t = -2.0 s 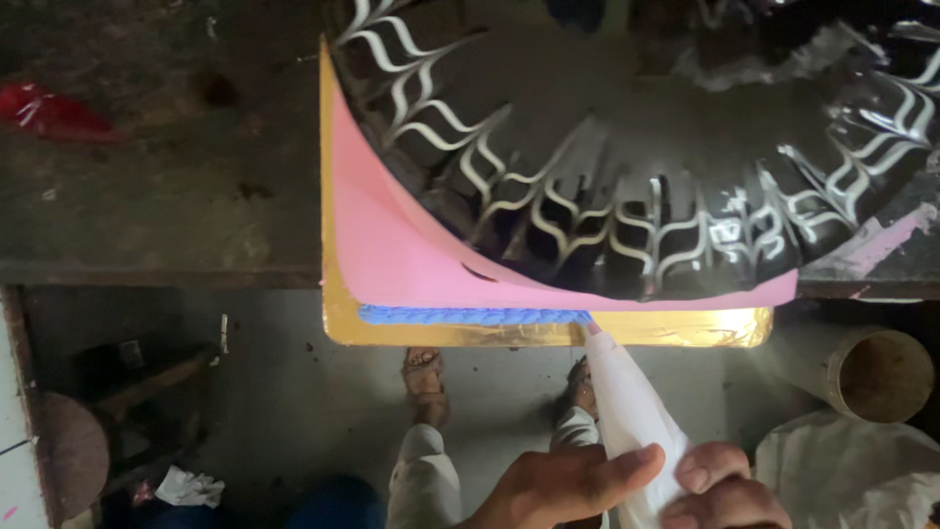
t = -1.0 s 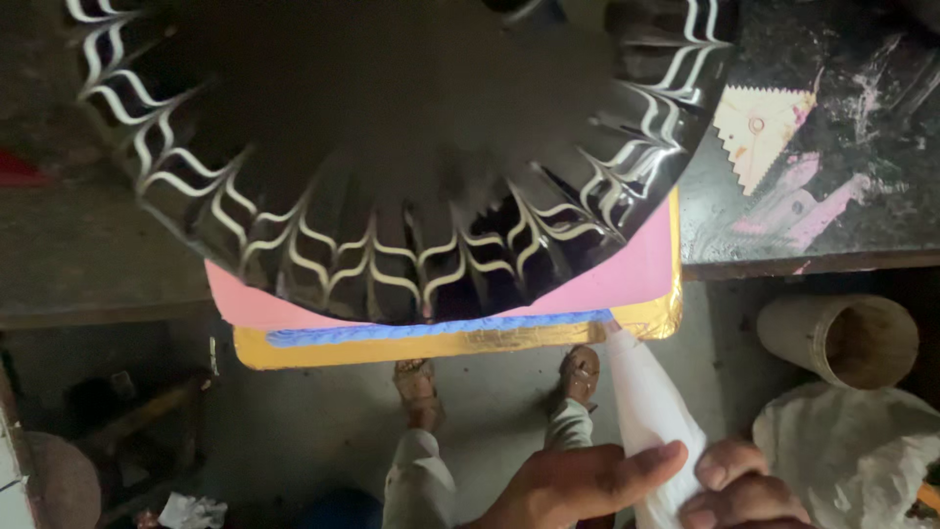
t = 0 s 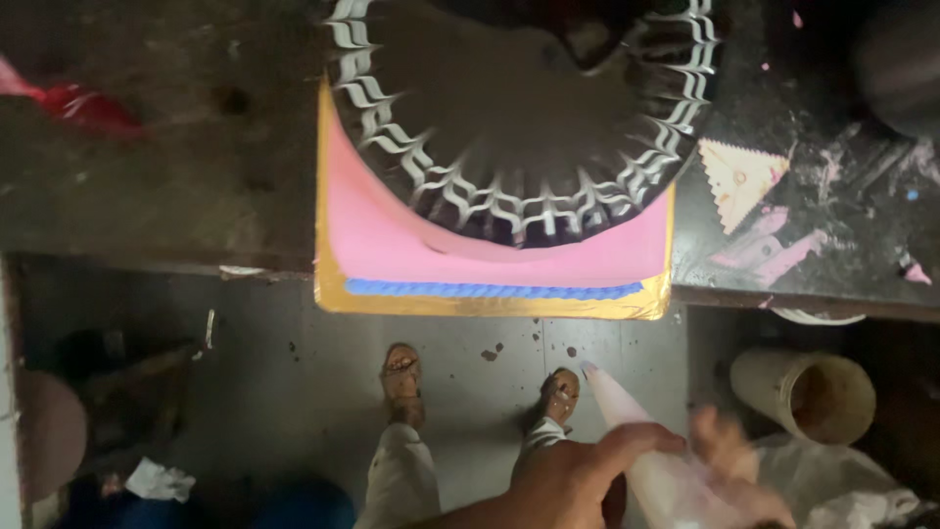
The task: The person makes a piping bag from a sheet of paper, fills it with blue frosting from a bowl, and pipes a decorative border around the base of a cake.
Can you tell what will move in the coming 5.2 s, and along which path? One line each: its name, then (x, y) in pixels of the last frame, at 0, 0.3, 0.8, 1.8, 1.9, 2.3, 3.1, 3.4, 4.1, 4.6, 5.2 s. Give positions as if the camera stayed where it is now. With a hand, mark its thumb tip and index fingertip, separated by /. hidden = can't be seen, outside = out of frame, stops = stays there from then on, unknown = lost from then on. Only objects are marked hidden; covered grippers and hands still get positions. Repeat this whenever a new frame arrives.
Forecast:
white piping bag with blue frosting: (654, 463) (651, 464) (551, 496) (620, 350) (615, 348) (623, 354) (619, 363) (622, 364) (614, 357) (606, 352) (609, 360)
two-tier pink and chocolate cake on gold board: (507, 140) (507, 140) (507, 140) (410, 97) (420, 90) (451, 96) (467, 110) (471, 109) (466, 100) (461, 106) (468, 108)
left hand: (643, 520)/(655, 440) (510, 479)/(496, 414) outside/(573, 431) (224, 293)/(347, 235) (232, 297)/(350, 247) (241, 291)/(320, 238) (214, 290)/(301, 223) (227, 290)/(329, 234) (205, 304)/(299, 244) (208, 310)/(293, 261) (194, 314)/(283, 266)
right hand: (729, 510)/(721, 515) outside outside (721, 428)/(727, 459) (718, 414)/(728, 440) (709, 391)/(720, 418) (707, 389)/(716, 418) (705, 383)/(714, 411) (683, 361)/(699, 387) (657, 332)/(684, 354) (658, 334)/(688, 356)

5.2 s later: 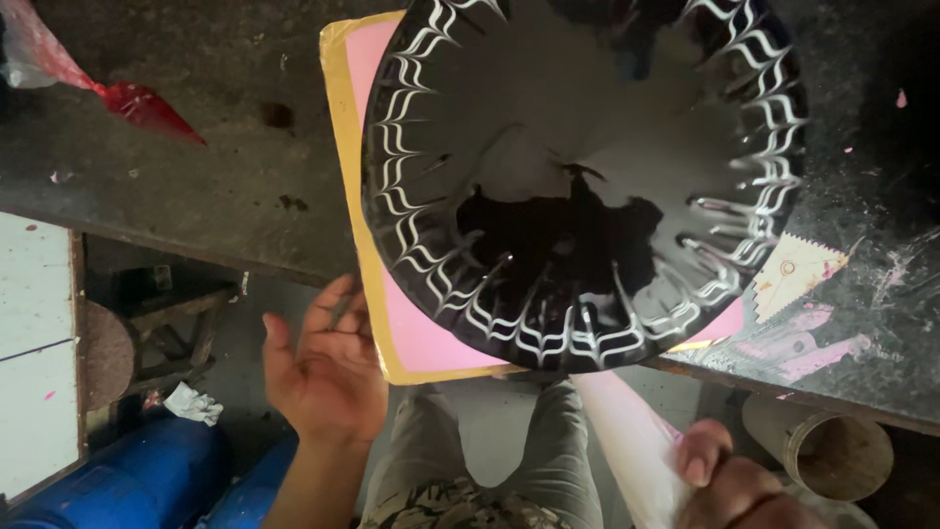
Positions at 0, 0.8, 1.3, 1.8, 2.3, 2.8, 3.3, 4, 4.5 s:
two-tier pink and chocolate cake on gold board: (566, 184) (565, 194) (571, 186) (574, 184) (567, 185) (565, 193) (560, 194) (549, 193) (543, 197)
left hand: (264, 323)/(349, 282) (264, 319)/(345, 277) (275, 312)/(349, 282) (284, 313)/(343, 293) (288, 303)/(344, 286) (278, 287)/(335, 273) (275, 283)/(342, 264) (279, 280)/(343, 267) (281, 271)/(344, 262)
right hand: (703, 459)/(729, 486) (706, 457)/(738, 485) (704, 456)/(737, 487) (708, 450)/(744, 480) (698, 446)/(734, 476) (697, 462)/(732, 494) (692, 467)/(729, 503) (696, 478)/(726, 523) (685, 474)/(724, 506)

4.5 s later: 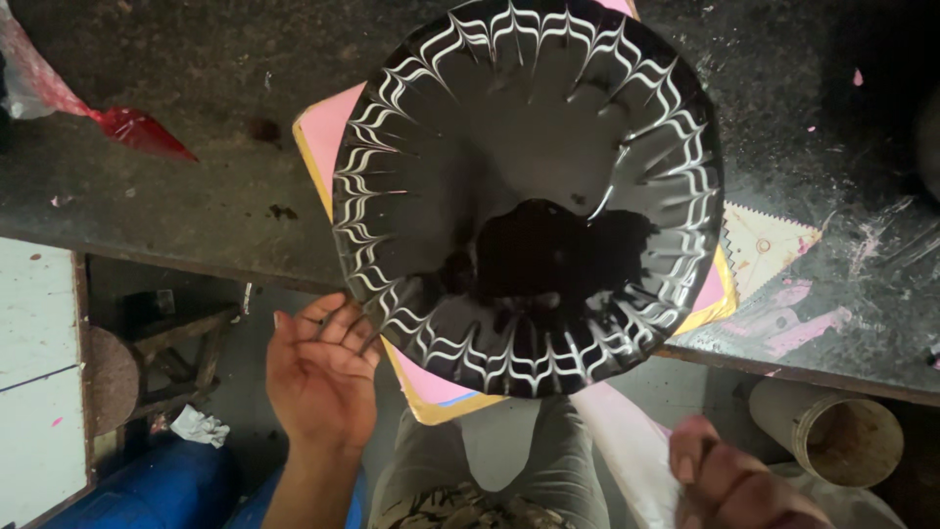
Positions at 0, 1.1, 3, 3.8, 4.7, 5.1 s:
white piping bag with blue frosting: (640, 461) (647, 461) (654, 448) (660, 445) outside outside
two-tier pink and chocolate cake on gold board: (524, 206) (521, 203) (492, 218) stops
left hand: (276, 318)/(336, 298) (277, 290)/(325, 282) (274, 311)/(332, 288) (266, 308)/(329, 281) outside/(573, 491) outside/(512, 522)
right hand: (699, 467)/(741, 493) (716, 464)/(759, 487) (778, 465)/(778, 492) (817, 504)/(781, 527) outside/(594, 528) (528, 483)/(519, 490)

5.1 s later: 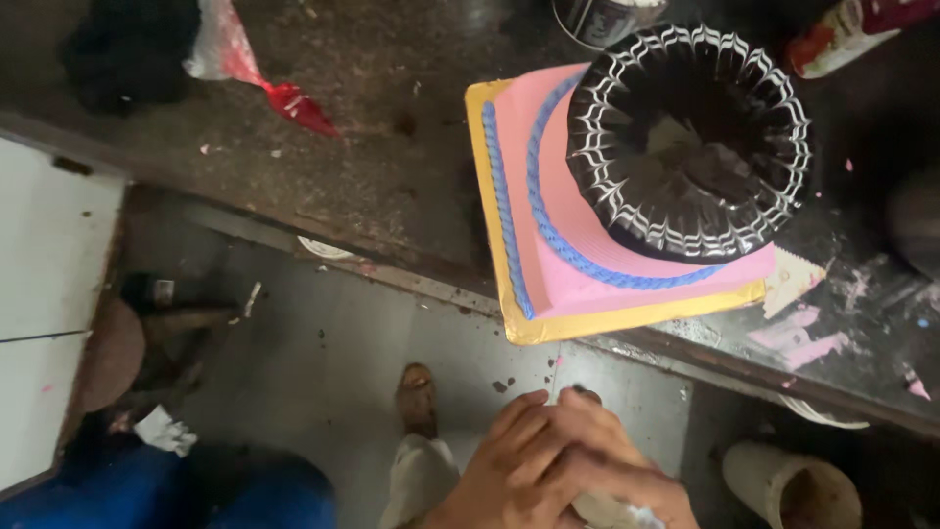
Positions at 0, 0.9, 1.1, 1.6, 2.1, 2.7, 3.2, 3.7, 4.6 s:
white piping bag with blue frosting: (605, 497) (568, 390) (565, 392) (575, 379) (592, 380) (607, 382) (612, 379) (621, 389) (640, 407)
left hand: (594, 493)/(603, 447) (491, 344)/(480, 300) (505, 375)/(469, 330) (523, 385)/(493, 333) (502, 380)/(475, 333) (481, 372)/(443, 326) (479, 366)/(422, 317) (475, 365)/(408, 312) (474, 360)/(401, 308)
right hand: (603, 430)/(597, 434) (603, 439)/(612, 471) (606, 417)/(611, 454) (605, 422)/(619, 454) (638, 409)/(649, 444) (665, 426)/(672, 447) (639, 422)/(671, 440) (661, 425)/(681, 448) (690, 439)/(695, 463)

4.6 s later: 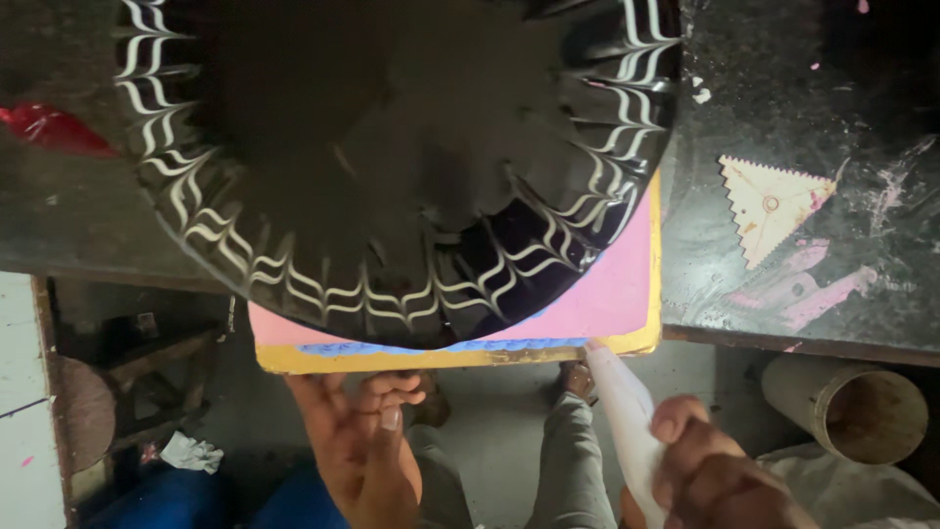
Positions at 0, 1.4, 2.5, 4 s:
white piping bag with blue frosting: (640, 438) (595, 450) (428, 437) (461, 427)
two-tier pink and chocolate cake on gold board: (426, 176) (514, 129) (389, 167) (389, 167)
left hand: (397, 405)/(295, 347) (350, 369)/(376, 291) (340, 433)/(372, 331) (351, 426)/(361, 339)
right hand: (712, 499)/(723, 523) (660, 444)/(720, 467) outside (504, 510)/(543, 521)

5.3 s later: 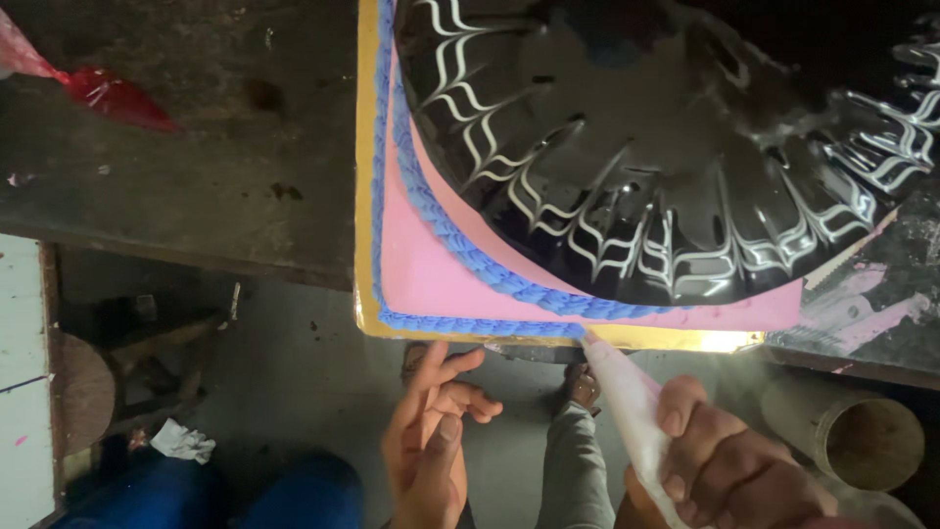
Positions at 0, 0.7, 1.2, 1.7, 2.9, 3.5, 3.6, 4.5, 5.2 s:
white piping bag with blue frosting: (640, 426) (670, 436) (696, 448) (706, 458) (536, 466) (553, 468) (511, 462) (549, 432) (599, 439)
left hand: (450, 416)/(438, 343) (441, 412)/(416, 341) (431, 415)/(410, 350) (426, 414)/(406, 349) (531, 478)/(532, 434) (431, 429)/(440, 332) (427, 425)/(439, 329) (433, 424)/(439, 346) (428, 423)/(456, 380)
right hand: (852, 493)/(744, 523) (913, 521)/(762, 528) outside outside (629, 461)/(681, 489) (575, 464)/(627, 504) outside (632, 508)/(638, 522) (739, 505)/(696, 526)

